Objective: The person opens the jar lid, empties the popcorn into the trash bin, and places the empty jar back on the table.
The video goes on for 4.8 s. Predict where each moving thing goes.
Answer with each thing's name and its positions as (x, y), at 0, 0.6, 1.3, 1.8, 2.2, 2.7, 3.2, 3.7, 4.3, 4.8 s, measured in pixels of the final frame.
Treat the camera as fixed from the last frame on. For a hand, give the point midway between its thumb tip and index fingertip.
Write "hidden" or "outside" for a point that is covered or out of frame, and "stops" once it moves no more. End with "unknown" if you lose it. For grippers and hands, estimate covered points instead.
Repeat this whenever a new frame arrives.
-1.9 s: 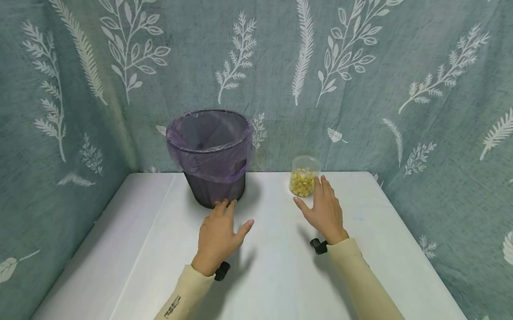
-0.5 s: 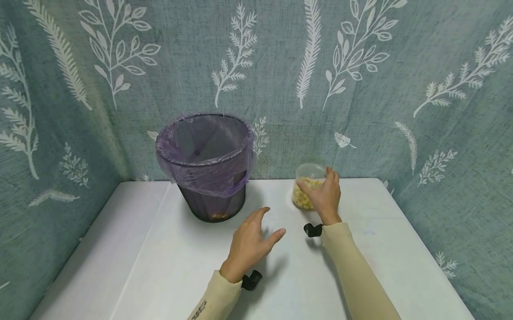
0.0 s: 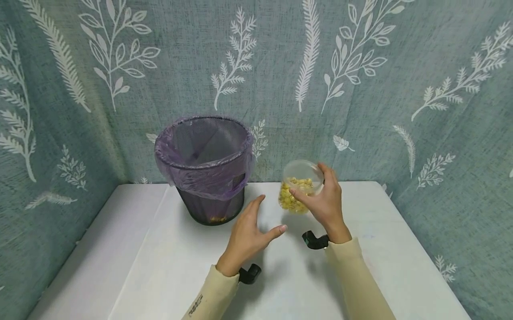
clear plastic jar: (298, 189) (278, 202) (272, 200) (275, 205) (278, 214) (268, 197) (273, 207) (269, 200) (271, 202) (271, 204)
clear round jar lid: (303, 173) (282, 188) (276, 187) (279, 189) (281, 196) (271, 183) (274, 188) (271, 181) stops
yellow popcorn: (295, 196) (274, 209) (269, 206) (271, 211) (275, 222) (265, 204) (270, 215) (266, 206) (268, 210) (268, 212)
right hand: (298, 176) (278, 190) (278, 188) (276, 189) (281, 194) (274, 186) (277, 187) (276, 184) stops

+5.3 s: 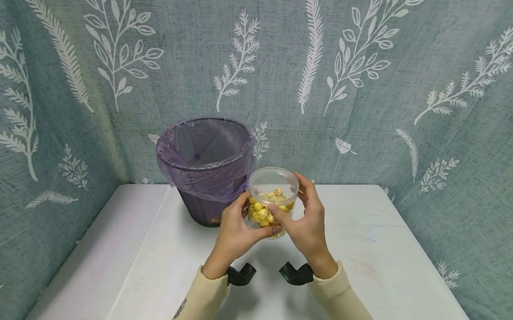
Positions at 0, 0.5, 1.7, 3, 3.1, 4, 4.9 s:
clear round jar lid: (273, 185) (276, 186) (280, 192) (279, 190) (279, 188) (306, 181) (312, 210)
yellow popcorn: (268, 210) (271, 212) (272, 217) (272, 218) (272, 216) (274, 218) (267, 213)
right hand: (275, 188) (276, 189) (276, 191) (280, 190) (282, 188) (303, 182) (308, 202)

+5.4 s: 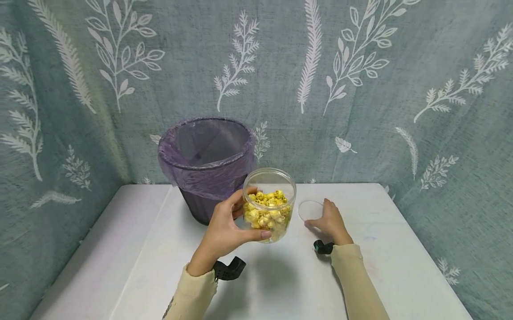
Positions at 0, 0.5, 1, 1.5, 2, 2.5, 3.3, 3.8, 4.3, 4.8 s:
clear plastic jar: (269, 205) (263, 204) (250, 201) (235, 198) (203, 186) (167, 126) (199, 112) (202, 116) (206, 121) (208, 126)
yellow popcorn: (268, 211) (262, 210) (249, 206) (233, 203) (203, 193) (169, 137) (193, 119) (196, 122) (202, 126) (207, 130)
left hand: (257, 209) (251, 209) (238, 205) (222, 203) (193, 192) (157, 134) (184, 117) (189, 120) (191, 123) (195, 127)
right hand: (309, 210) (304, 192) (266, 145) (236, 137) stops

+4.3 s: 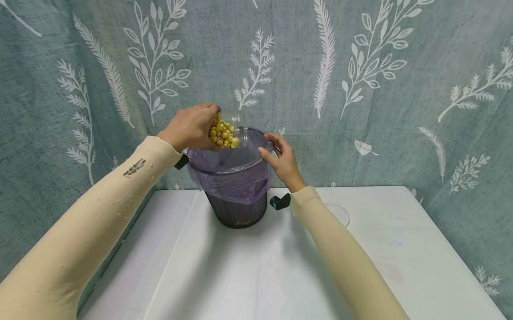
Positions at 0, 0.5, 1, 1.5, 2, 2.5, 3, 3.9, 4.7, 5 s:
clear plastic jar: (227, 130) (229, 134) (229, 135) (229, 137) (229, 136) (230, 137) stops
yellow popcorn: (223, 134) (228, 138) (228, 140) stops

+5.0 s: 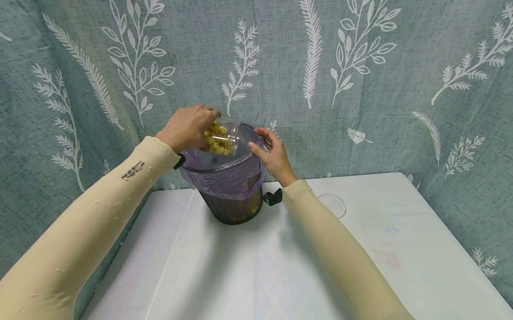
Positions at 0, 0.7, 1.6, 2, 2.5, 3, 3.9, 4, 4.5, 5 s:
left hand: (208, 136) (208, 136) (204, 137) (205, 131) (205, 136) (207, 136) (207, 132) (208, 132) (210, 123) (215, 121)

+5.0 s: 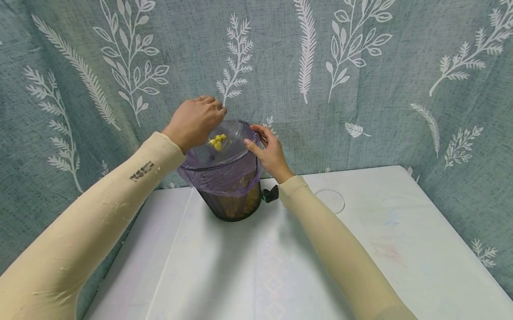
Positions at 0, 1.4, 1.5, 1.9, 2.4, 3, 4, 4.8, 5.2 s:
clear plastic jar: (223, 132) (222, 130) (221, 127) (220, 115) (206, 110) (197, 107) (199, 112) (238, 165) (261, 208)
yellow popcorn: (217, 141) (241, 206) (241, 206) (241, 206) (241, 206) (241, 206) (241, 206) (241, 206) hidden
left hand: (209, 119) (205, 121) (206, 123) (205, 116) (198, 112) (189, 111) (193, 116) (231, 174) (251, 215)

